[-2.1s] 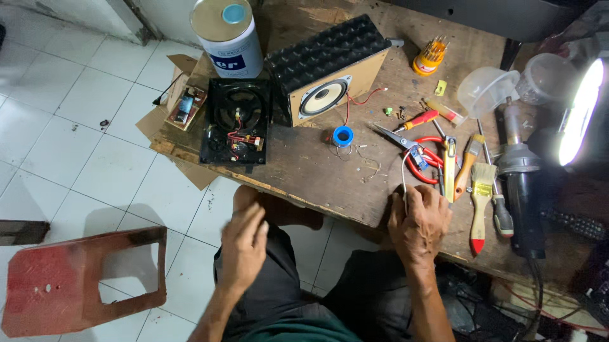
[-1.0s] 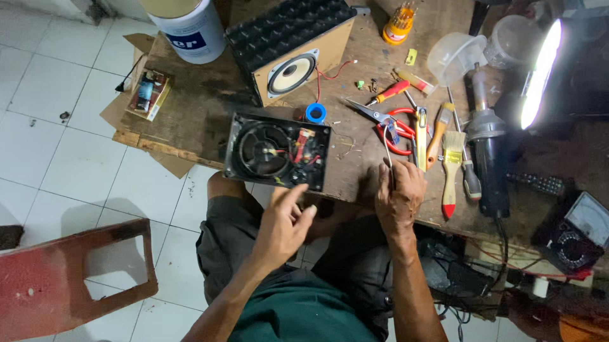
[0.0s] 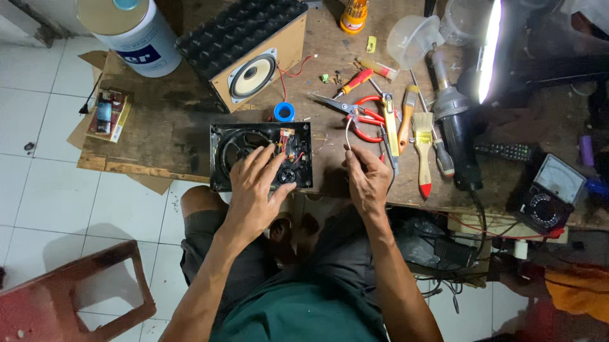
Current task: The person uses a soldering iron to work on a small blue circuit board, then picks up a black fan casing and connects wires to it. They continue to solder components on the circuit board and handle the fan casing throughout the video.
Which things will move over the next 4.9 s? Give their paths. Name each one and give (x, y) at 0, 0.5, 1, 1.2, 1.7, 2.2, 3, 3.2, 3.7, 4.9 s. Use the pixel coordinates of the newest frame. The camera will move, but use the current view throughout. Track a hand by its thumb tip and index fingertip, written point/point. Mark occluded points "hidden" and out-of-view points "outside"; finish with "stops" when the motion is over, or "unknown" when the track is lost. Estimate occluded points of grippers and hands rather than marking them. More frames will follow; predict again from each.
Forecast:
black plastic speaker casing: (261, 157) (260, 157) (265, 162) (267, 165) (271, 163) (292, 152) (274, 143) (270, 150) (241, 151) (241, 151)
small blue circuit board: (353, 114) (331, 128) (339, 127) (346, 125) (340, 128) (347, 132) (356, 133) (359, 135) (318, 150) (273, 145)
white cable: (348, 144) (340, 153) (345, 152) (347, 155) (343, 157) (350, 154) (353, 149) (350, 148) (323, 166) (286, 179)
left hand: (295, 185)/(285, 156) (300, 196)/(293, 154) (302, 194)/(296, 158) (306, 194)/(295, 155) (298, 202)/(277, 134) (309, 197)/(289, 131) (277, 176)/(282, 127) (286, 191)/(282, 134) (317, 158)/(316, 144) (271, 156)/(268, 154)
right hand: (349, 152)/(345, 146) (342, 164)/(340, 155) (345, 162)/(342, 154) (345, 162)/(344, 154) (343, 164)/(341, 155) (351, 158)/(345, 148) (349, 159)/(351, 139) (348, 162)/(349, 145) (324, 173)/(310, 160) (295, 192)/(290, 173)

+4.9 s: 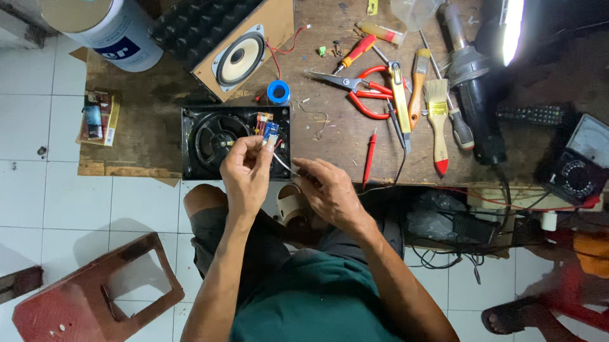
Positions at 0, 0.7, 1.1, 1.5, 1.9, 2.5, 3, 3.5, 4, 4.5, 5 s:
small blue circuit board: (270, 133) (269, 137) (270, 135) (267, 135) (267, 136) (287, 145) (304, 153) (311, 154) (306, 148) (296, 149) (295, 149)
white cable: (288, 168) (292, 173) (296, 174) (294, 173) (298, 174) hidden hidden (304, 180) (302, 177) stops
left hand: (270, 145)/(267, 143) (265, 147)/(264, 138) (267, 147)/(266, 142) (266, 148)/(264, 143) (268, 148)/(263, 148) (289, 161)/(288, 160) (282, 175)/(290, 160) (284, 150)/(275, 144) (276, 145)/(270, 147) (269, 150)/(282, 143) (277, 149)/(275, 147)
right hand: (299, 181)/(292, 161) (333, 135)/(331, 127) (347, 69)/(343, 60) (353, 47)/(346, 49) (321, 117)/(320, 111) (290, 155)/(294, 144) (305, 158)/(307, 151) (313, 157)/(316, 152) (305, 152)/(308, 147) (301, 150)/(304, 141) (302, 151)/(303, 138)

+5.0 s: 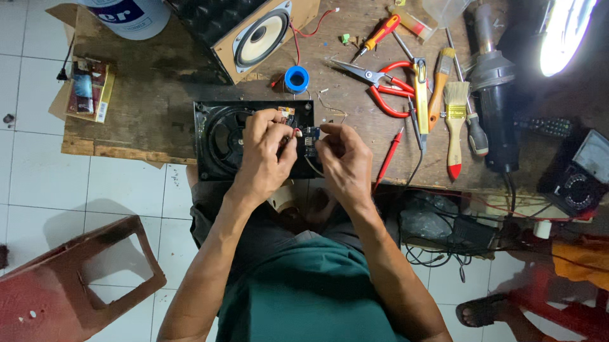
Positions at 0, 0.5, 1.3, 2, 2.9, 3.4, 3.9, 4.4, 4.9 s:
black plastic speaker casing: (253, 140) (253, 140) (251, 140) (255, 139) (255, 137) (265, 135) (269, 135) (272, 128) (275, 126)
small blue circuit board: (310, 141) (305, 139) (305, 152) (299, 148) (302, 142) (276, 136) hidden hidden hidden
white cable: (315, 169) (308, 161) (319, 152) (329, 144) (311, 158) (294, 175) (286, 177) stops
left hand: (293, 139)/(291, 137) (294, 154)/(298, 128) (299, 159)/(313, 129) (318, 170)/(308, 129) (302, 159)/(308, 122) (280, 159)/(276, 118) (280, 158)/(278, 114) (282, 150)/(278, 102) (288, 150)/(283, 102)
right hand: (318, 143)/(320, 129) (316, 139)/(316, 131) (314, 154)/(313, 141) (342, 152)/(341, 149) (317, 164)/(314, 157) (307, 197)/(304, 174) (300, 199)/(296, 173) (295, 198)/(293, 167) (297, 198)/(297, 165)

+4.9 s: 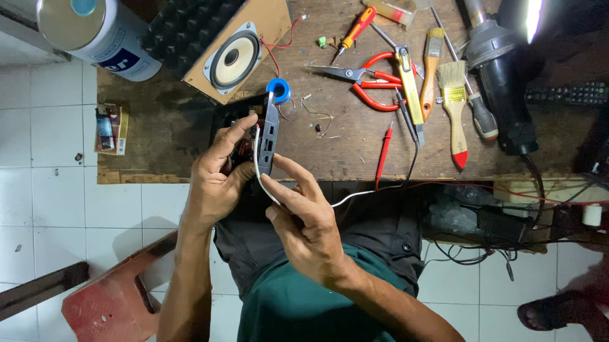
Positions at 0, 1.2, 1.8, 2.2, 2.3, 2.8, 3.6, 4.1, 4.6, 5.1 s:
small blue circuit board: hidden (274, 145) (332, 128) (328, 144) (340, 149) (346, 146) (355, 147) (347, 147) (346, 140) (350, 140)
white cable: (262, 186) (304, 157) (335, 165) (335, 200) (334, 205) hidden hidden (337, 206) (339, 197) (340, 202)
orange-handled soldering iron: hidden hidden hidden hidden hidden hidden outside outside (529, 199) (399, 202)
left hand: (258, 163)/(252, 119) (274, 160)/(278, 129) (326, 168)/(325, 155) (327, 157)/(333, 160) (331, 158)/(339, 161) (337, 155)/(338, 154) (339, 153)/(340, 155) (332, 153)/(331, 162) (327, 152)/(327, 149) (335, 156)/(335, 162)
right hand: (273, 208)/(263, 177) (315, 169)/(312, 161) (337, 180)/(335, 171) (352, 175)/(354, 158) (352, 158)/(358, 134) (356, 138)/(353, 131) outside unknown

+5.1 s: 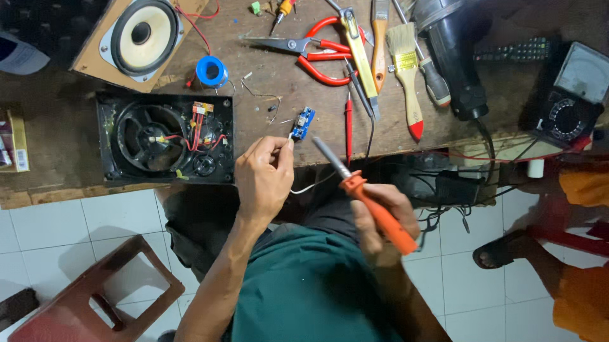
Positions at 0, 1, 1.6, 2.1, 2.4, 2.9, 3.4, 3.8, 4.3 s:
small blue circuit board: (303, 123) (303, 122) (303, 125) (310, 140) (303, 137) (302, 135) (302, 135) (302, 135) (299, 127)
white cable: (300, 191) (301, 190) (300, 187) hidden hidden hidden hidden hidden (305, 151)
orange-handled soldering iron: (360, 190) (337, 184) (358, 180) (339, 133) (342, 142) (378, 186) (366, 181) (364, 181) (453, 178)
left hand: (289, 142)/(289, 149) (288, 145)/(291, 151) (286, 142)/(290, 148) (304, 152)/(305, 153) (303, 158)/(306, 158) (301, 160)/(302, 163) (302, 159)/(302, 162) (302, 160)/(302, 162) (303, 154)/(301, 156)
right hand: (358, 205)/(372, 189) (338, 198)/(346, 184) (354, 195)/(368, 179) (318, 158)/(326, 136) (324, 166)/(333, 146) (383, 198)/(386, 183) (368, 193)/(370, 179) (368, 193)/(370, 179) (455, 195)/(459, 179)

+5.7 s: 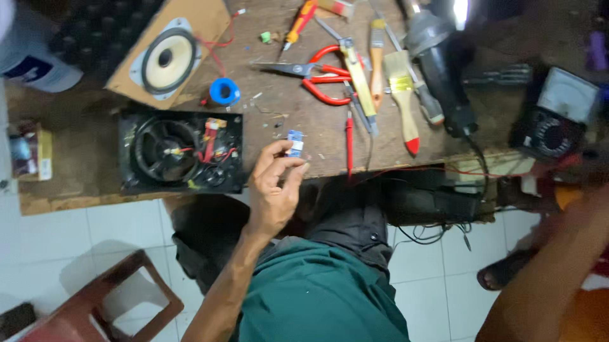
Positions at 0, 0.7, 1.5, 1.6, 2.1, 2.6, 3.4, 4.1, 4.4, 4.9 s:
black plastic speaker casing: (182, 152) (182, 152) (166, 154) (169, 156) (185, 160) (186, 159) (201, 157) stops
white cable: hidden (336, 161) (275, 177) (260, 174) (235, 182) (235, 183) (251, 166) (258, 175) (253, 178) (251, 181)
left hand: (304, 164)/(302, 163) (316, 162)/(311, 141) (205, 197)/(197, 185) (200, 199)/(193, 188) (227, 205)/(218, 193) (231, 204)/(220, 191) (263, 204)/(257, 188) (251, 181)/(252, 180) (244, 179)/(248, 180) (245, 183)/(247, 180)
right hand: (599, 184)/(597, 148) (327, 177)/(333, 152) (277, 186)/(272, 176) (264, 191)/(258, 175) (245, 188)/(238, 185) (244, 188)/(239, 186) (271, 180)/(264, 169) (267, 180)/(260, 168) (259, 182)/(248, 165) (249, 205)/(247, 164)

